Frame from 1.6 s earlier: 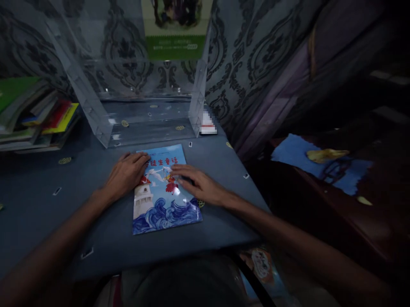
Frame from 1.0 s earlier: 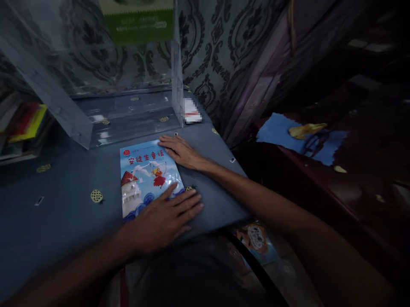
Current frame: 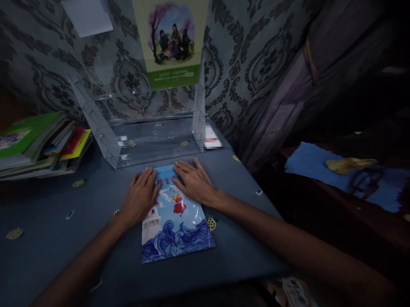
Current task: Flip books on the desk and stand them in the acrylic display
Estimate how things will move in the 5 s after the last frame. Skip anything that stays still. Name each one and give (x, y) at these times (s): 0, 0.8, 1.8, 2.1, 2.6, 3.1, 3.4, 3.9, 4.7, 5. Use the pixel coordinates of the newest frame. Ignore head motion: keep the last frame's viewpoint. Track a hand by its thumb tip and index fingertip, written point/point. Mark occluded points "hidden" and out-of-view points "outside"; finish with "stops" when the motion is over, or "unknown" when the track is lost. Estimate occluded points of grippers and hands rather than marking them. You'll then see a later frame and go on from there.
blue fairy tale book: (174, 209) (175, 208) (159, 199) (165, 195) (167, 195) (156, 197) (152, 203) (154, 200) stops
left hand: (158, 185)/(158, 173) (176, 192)/(179, 179) (184, 199)/(180, 190) (183, 196)/(180, 189) (179, 194)/(179, 188) (181, 201)/(180, 190) (146, 197)/(148, 185) (149, 206)/(147, 190) (164, 238)/(169, 223) (162, 235)/(170, 223)
right hand: (173, 179)/(169, 169) (188, 167)/(175, 164) (188, 173)/(178, 170) (188, 173)/(176, 170) (188, 173)/(178, 172) (190, 197)/(189, 196) (192, 210)/(186, 198) (183, 181)/(175, 170) (180, 202)/(171, 196) (180, 218)/(170, 218)

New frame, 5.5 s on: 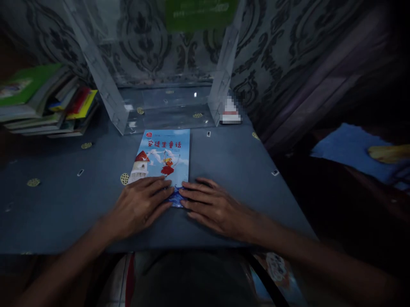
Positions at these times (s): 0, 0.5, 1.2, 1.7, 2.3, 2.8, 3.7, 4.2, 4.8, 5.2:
blue fairy tale book: (161, 165) (161, 165) (168, 163) stops
left hand: (170, 200)/(174, 189) (156, 152)/(156, 141) (157, 147)/(156, 136) (158, 145)/(157, 136) (158, 145)/(157, 136) (158, 146)/(157, 136) (188, 149)/(190, 138) (192, 145)/(192, 133) (174, 178)/(175, 155) (164, 173)/(163, 151)
right hand: (188, 213)/(177, 204) (176, 153)/(175, 141) (180, 142)/(179, 132) (170, 148)/(171, 134) (173, 141)/(174, 132) (175, 166)/(181, 145) (181, 196)/(181, 165) (185, 196)/(177, 175) (184, 195)/(177, 175) (177, 165)/(175, 154)

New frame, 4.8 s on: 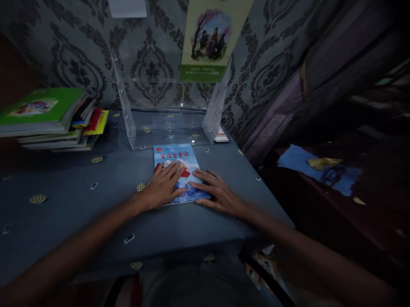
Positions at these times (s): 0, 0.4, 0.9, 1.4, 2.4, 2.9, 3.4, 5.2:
blue fairy tale book: (179, 171) (179, 171) (179, 171) (179, 171) (186, 172) stops
left hand: (186, 187)/(185, 168) (177, 184)/(173, 165) (168, 164)/(163, 150) (165, 163)/(159, 151) (165, 155)/(167, 154) (169, 154)/(169, 156) (186, 161)/(183, 153) (173, 148)/(170, 149)
right hand: (196, 202)/(189, 185) (188, 176)/(184, 168) (184, 158)/(183, 148) (196, 194)/(190, 170) (201, 162)/(196, 153) (209, 160)/(198, 160) (215, 156)/(210, 148) (207, 165)/(207, 148)

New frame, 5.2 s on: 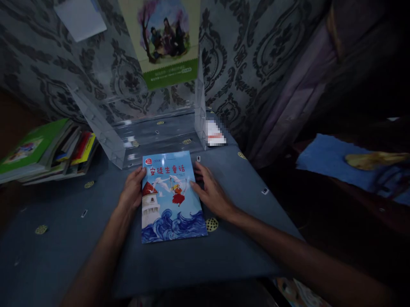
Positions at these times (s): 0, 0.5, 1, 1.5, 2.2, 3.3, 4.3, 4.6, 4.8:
blue fairy tale book: (171, 194) (174, 190) (171, 199) (168, 202) (168, 203) (166, 204) (166, 203) (157, 199) (157, 200)
left hand: (151, 167)/(151, 168) (147, 161)/(151, 165) (155, 168)/(154, 166) (166, 176)/(165, 170) (179, 190)/(184, 179) (178, 191)/(183, 179) (168, 183)/(170, 176) (162, 174)/(159, 173) (162, 174)/(160, 172)
right hand: (190, 182)/(191, 161) (188, 173)/(182, 172) (187, 180)/(184, 179) (202, 164)/(200, 159) (187, 193)/(180, 184) (175, 231)/(179, 222) (198, 203)/(192, 190) (195, 226)/(190, 213) (192, 222)/(185, 211)

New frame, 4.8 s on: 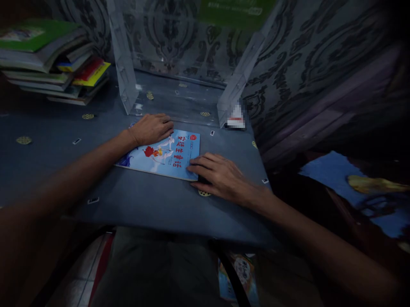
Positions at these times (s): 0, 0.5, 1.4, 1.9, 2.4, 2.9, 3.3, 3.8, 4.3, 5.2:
blue fairy tale book: (161, 153) (161, 152) (167, 158) (180, 168) (181, 168) (182, 167) (181, 167) (179, 167) (184, 145) (193, 156)
left hand: (173, 132)/(169, 131) (173, 131)/(168, 131) (167, 132)/(161, 132) (166, 139)/(166, 130) (166, 142)/(167, 133) (167, 140)/(168, 136) (165, 139)/(170, 134) (166, 141)/(169, 137) (167, 112)/(167, 103) (156, 166)/(179, 163)
right hand: (191, 182)/(187, 171) (194, 170)/(187, 172) (211, 159)/(199, 155) (186, 171)/(186, 154) (193, 148)/(197, 135) (187, 184)/(199, 156) (187, 203)/(197, 170) (191, 201)/(199, 169) (211, 141)/(205, 140) (217, 163)/(206, 158)

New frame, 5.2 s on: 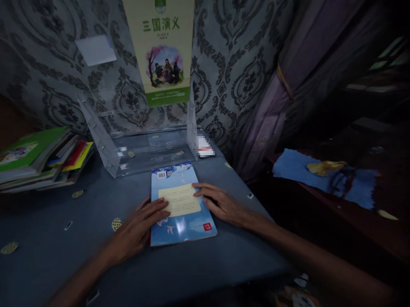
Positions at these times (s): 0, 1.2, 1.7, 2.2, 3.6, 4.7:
left hand: (150, 223)/(170, 213) (158, 187)/(162, 177) (158, 187)/(162, 175) (157, 187)/(162, 176) (188, 192)/(194, 182) (185, 233)/(198, 221)
right hand: (202, 198)/(192, 196) (183, 178)/(181, 167) (194, 204)/(187, 187) (207, 234)/(197, 220) (206, 226)/(196, 210) (211, 235)/(194, 225)

